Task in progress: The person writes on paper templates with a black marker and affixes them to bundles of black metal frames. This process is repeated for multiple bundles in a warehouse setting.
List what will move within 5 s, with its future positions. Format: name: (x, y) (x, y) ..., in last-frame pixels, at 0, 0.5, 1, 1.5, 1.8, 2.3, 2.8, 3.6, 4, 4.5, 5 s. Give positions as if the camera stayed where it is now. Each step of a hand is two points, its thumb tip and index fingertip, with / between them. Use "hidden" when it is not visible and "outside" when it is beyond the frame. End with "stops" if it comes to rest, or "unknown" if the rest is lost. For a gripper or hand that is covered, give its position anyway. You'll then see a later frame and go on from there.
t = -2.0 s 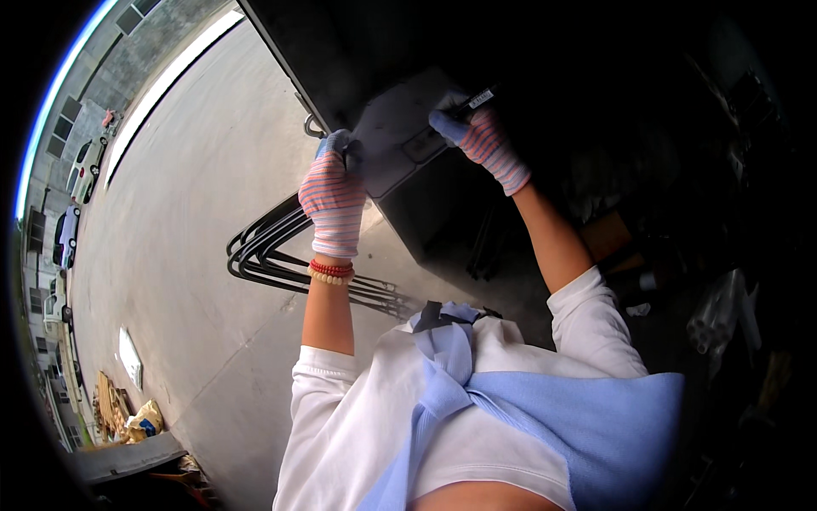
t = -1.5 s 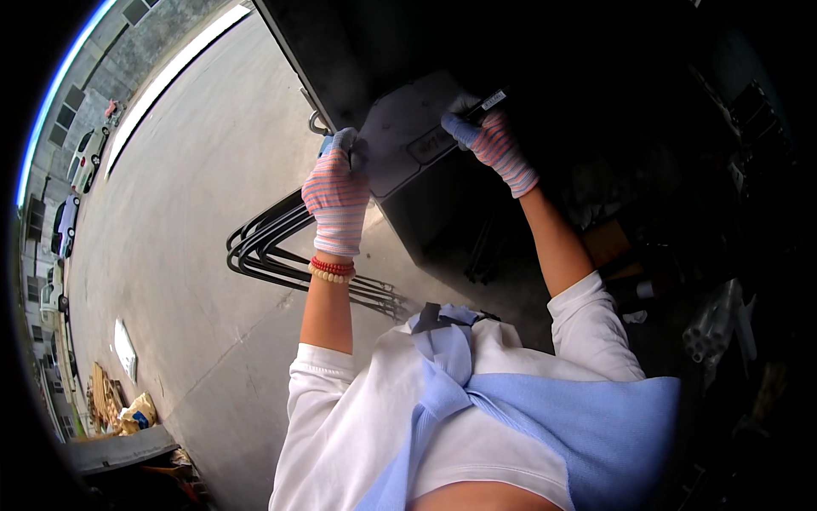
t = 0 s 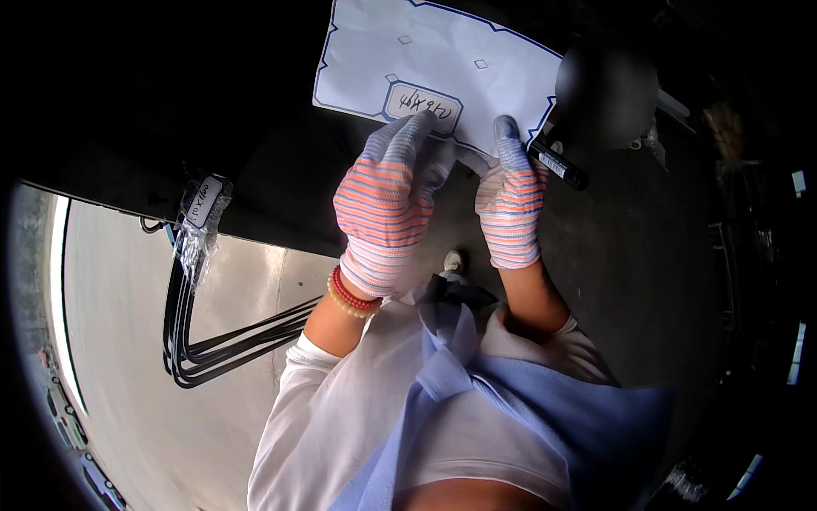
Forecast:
white label sheet with blue border: (437, 74) (619, 98) (605, 63) (591, 44) (646, 87) (649, 86) (645, 83) (641, 66) (633, 60) (608, 71) (607, 65)
black marker: (557, 164) (647, 174) (622, 109) (622, 79) (672, 111) (676, 110) (675, 106) (673, 94) (670, 84) (627, 54) (616, 52)
small handwritten label sticker: (423, 106) (604, 106) (599, 69) hidden hidden hidden (571, 46) stops
left hand: (422, 153)/(424, 117) (616, 131)/(607, 113) (605, 75)/(602, 74) (585, 41)/(582, 41) (552, 21)/(550, 15) (568, 56)/(565, 55) (591, 67)/(584, 61) (582, 55)/(584, 40) (602, 43)/(601, 46) (596, 67)/(593, 67) (592, 55)/(589, 58)
right hand: (494, 146)/(489, 126) (628, 147)/(628, 131) (610, 88)/(617, 92) (609, 65)/(615, 67) (660, 101)/(667, 103) (663, 100)/(667, 100) (662, 97)/(663, 96) (660, 82)/(661, 80) (655, 73)/(650, 69) (619, 50)/(613, 44) (603, 47)/(601, 45)

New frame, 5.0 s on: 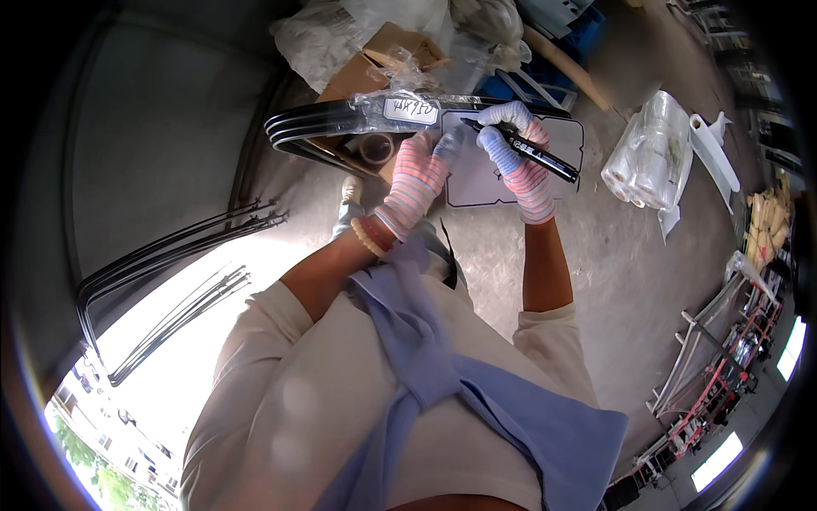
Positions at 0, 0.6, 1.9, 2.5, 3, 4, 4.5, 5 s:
white label sheet with blue border: (498, 166) (497, 161) (498, 154) (502, 153) (503, 154) (495, 200) (471, 206) (477, 213)
black marker: (526, 149) (519, 147) (536, 137) (547, 135) (552, 136) (606, 175) (535, 184) (534, 170)
left hand: (457, 136)/(460, 134) (428, 128)/(438, 129) (424, 124)/(440, 126) (422, 122)/(435, 132) (420, 124)/(434, 132) (436, 184)/(456, 167) (415, 195)/(432, 171) (430, 198)/(443, 184)
right hand: (484, 130)/(487, 122) (473, 134)/(480, 130) (493, 121)/(498, 120) (508, 117)/(511, 117) (518, 117)/(520, 119) (593, 133)/(591, 114) (521, 149)/(532, 128) (524, 138)/(535, 118)

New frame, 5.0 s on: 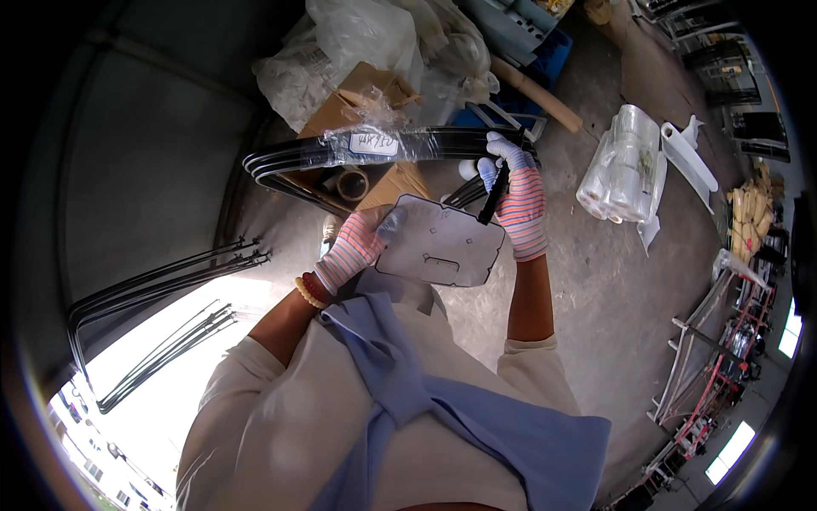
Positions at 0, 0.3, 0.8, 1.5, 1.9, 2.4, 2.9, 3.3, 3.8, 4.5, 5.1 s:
white label sheet with blue border: (440, 241) (458, 194) (445, 185) (441, 185) (441, 186) (442, 184) (240, 287) (173, 383) (174, 382) (128, 371) (120, 354)
black marker: (494, 195) (555, 191) (513, 155) (506, 156) (508, 154) (562, 167) (307, 300) (160, 358) (149, 331) (109, 335) (111, 334)
left hand: (395, 230)/(407, 216) (391, 190)/(398, 176) (389, 172)/(397, 160) (378, 173)/(386, 163) (379, 168)/(392, 165) (377, 183)/(385, 170) (207, 298)/(222, 287) (175, 410)/(181, 403) (182, 411)/(184, 401) (141, 387)/(131, 386) (125, 363)/(116, 362)
right hand: (483, 166)/(491, 146) (536, 157)/(532, 131) (472, 150)/(480, 142) (482, 150)/(481, 148) (478, 145)/(483, 148) (522, 151)/(519, 144) (269, 288)/(269, 263) (147, 353)/(138, 339) (152, 338)/(139, 329) (110, 331)/(101, 327) (113, 331)/(102, 319)

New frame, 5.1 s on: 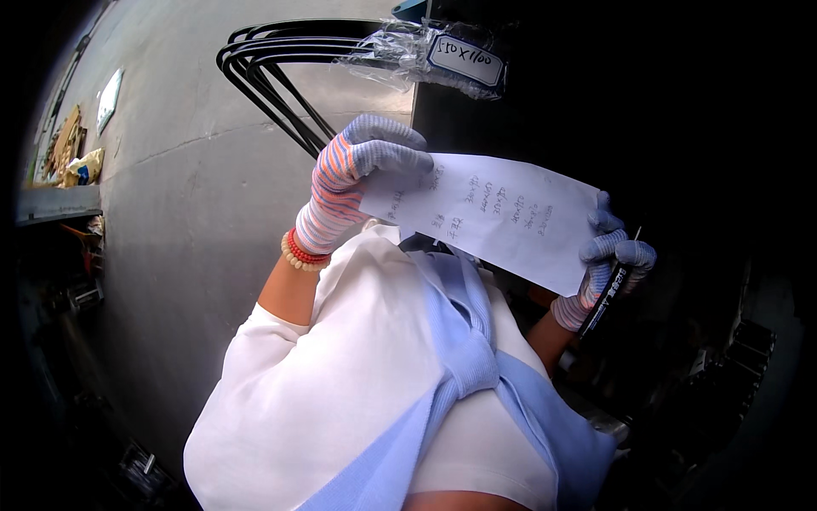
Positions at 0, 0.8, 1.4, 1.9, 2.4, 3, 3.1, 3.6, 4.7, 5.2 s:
white label sheet with blue border: (485, 215) (459, 183) (498, 176) (561, 242) (596, 236) (617, 224) (624, 223) (618, 223) (610, 242) (607, 255)
black marker: (609, 291) (554, 220) (627, 220) (628, 216) (632, 220) (629, 220) (628, 224) (633, 231) (633, 243) (630, 253)
bundle of black metal frames labeled 550x1100: (370, 51) (370, 51) (370, 51) (490, 86) (474, 115) (469, 124) (470, 123) (466, 152) (440, 187) (443, 195)
left hand: (412, 185)/(424, 168) (392, 162)/(395, 147) (419, 159)/(443, 153) (532, 204)/(549, 192) (575, 217)/(591, 215) (601, 212)/(621, 165) (605, 216)/(631, 180) (596, 217)/(619, 178) (584, 232)/(611, 177) (587, 238)/(602, 196)
right hand: (594, 268)/(618, 247) (551, 184)/(570, 183) (644, 207)/(661, 214) (625, 197)/(645, 205) (633, 203)/(647, 209) (621, 196)/(646, 201) (622, 197)/(643, 198) (630, 207)/(640, 203) (632, 240)/(630, 209) (632, 245)/(627, 213)

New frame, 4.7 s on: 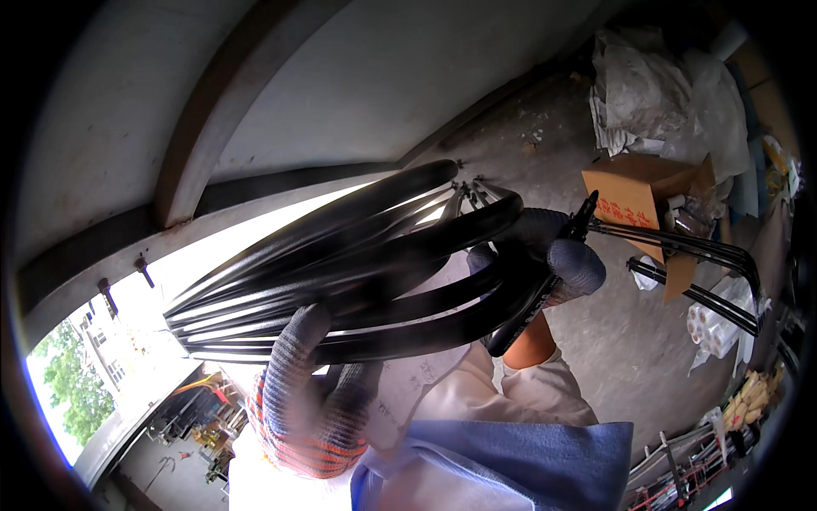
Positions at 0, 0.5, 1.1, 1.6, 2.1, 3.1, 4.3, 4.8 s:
white label sheet with blue border: (415, 377) (420, 396) (432, 398) (430, 341) (420, 379) (447, 397) (428, 377) (426, 394)
black marker: (541, 284) (544, 305) (557, 314) (615, 209) (513, 205) hidden (525, 134) (504, 294)
bundle of black metal frames labeled 550x1100: (332, 281) (339, 287) (351, 292) (364, 369) (363, 399) (307, 241) (305, 244) (320, 280)
left hand: (366, 379)/(319, 303) (375, 384)/(340, 332) (383, 397)/(363, 347) (407, 424)/(404, 383) (413, 428)/(408, 380) (394, 388)/(369, 331) (394, 372)/(367, 322) (385, 394)/(359, 339)
right hand: (557, 255)/(495, 222) (561, 264)/(499, 227) (588, 291)/(536, 205) (627, 239)/(577, 177) (561, 185)/(488, 141) (477, 156)/(415, 146) (420, 212)/(394, 160) (460, 346)/(425, 283)

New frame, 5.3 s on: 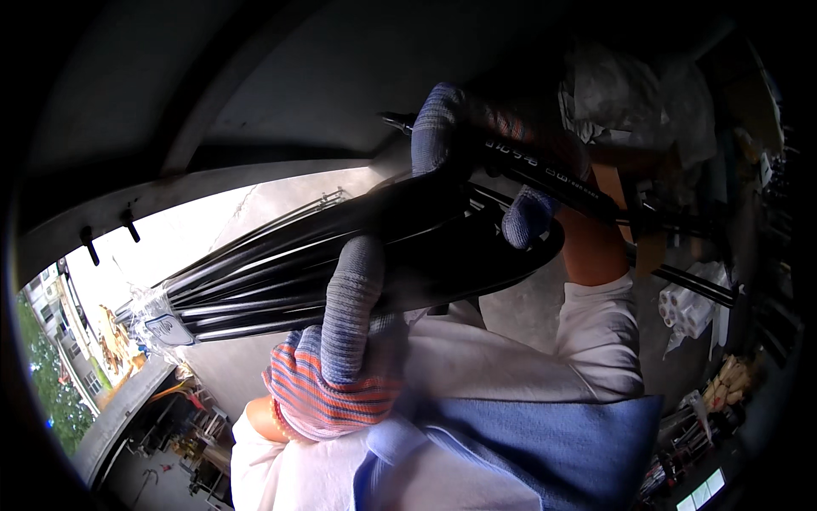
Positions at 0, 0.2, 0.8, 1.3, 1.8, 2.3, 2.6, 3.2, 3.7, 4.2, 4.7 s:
white label sheet with blue border: (435, 319) (436, 320) (458, 334) (460, 339) (464, 347) (457, 335) (435, 302) (401, 259) (336, 305) (318, 338) (365, 323)
black marker: (517, 164) (514, 151) (528, 176) (518, 185) (523, 188) (522, 152) (488, 82) (622, 111) (517, 297) (497, 156) (503, 228)
bundle of black metal frames labeled 550x1100: (319, 268) (324, 256) (329, 277) (325, 285) (333, 296) (327, 281) (296, 213) (192, 218) (174, 231) (219, 186) (268, 206)
left hand: (374, 324)/(365, 245) (391, 335)/(400, 258) (428, 345)/(446, 286) (411, 364)/(419, 335) (417, 368)/(425, 325) (411, 364)/(417, 308) (392, 300)/(391, 226) (284, 263)/(287, 229) (269, 323)/(266, 299) (272, 338)/(276, 325) (273, 322)/(285, 311)
right hand: (526, 211)/(470, 149) (534, 197)/(480, 149) (410, 169)/(381, 172) (423, 171)/(395, 179) (456, 192)/(419, 187) (442, 200)/(414, 167) (443, 165)/(420, 127) (554, 61)/(541, 13) (469, 218)/(558, 206) (482, 124)/(523, 108) (446, 208)/(528, 164)

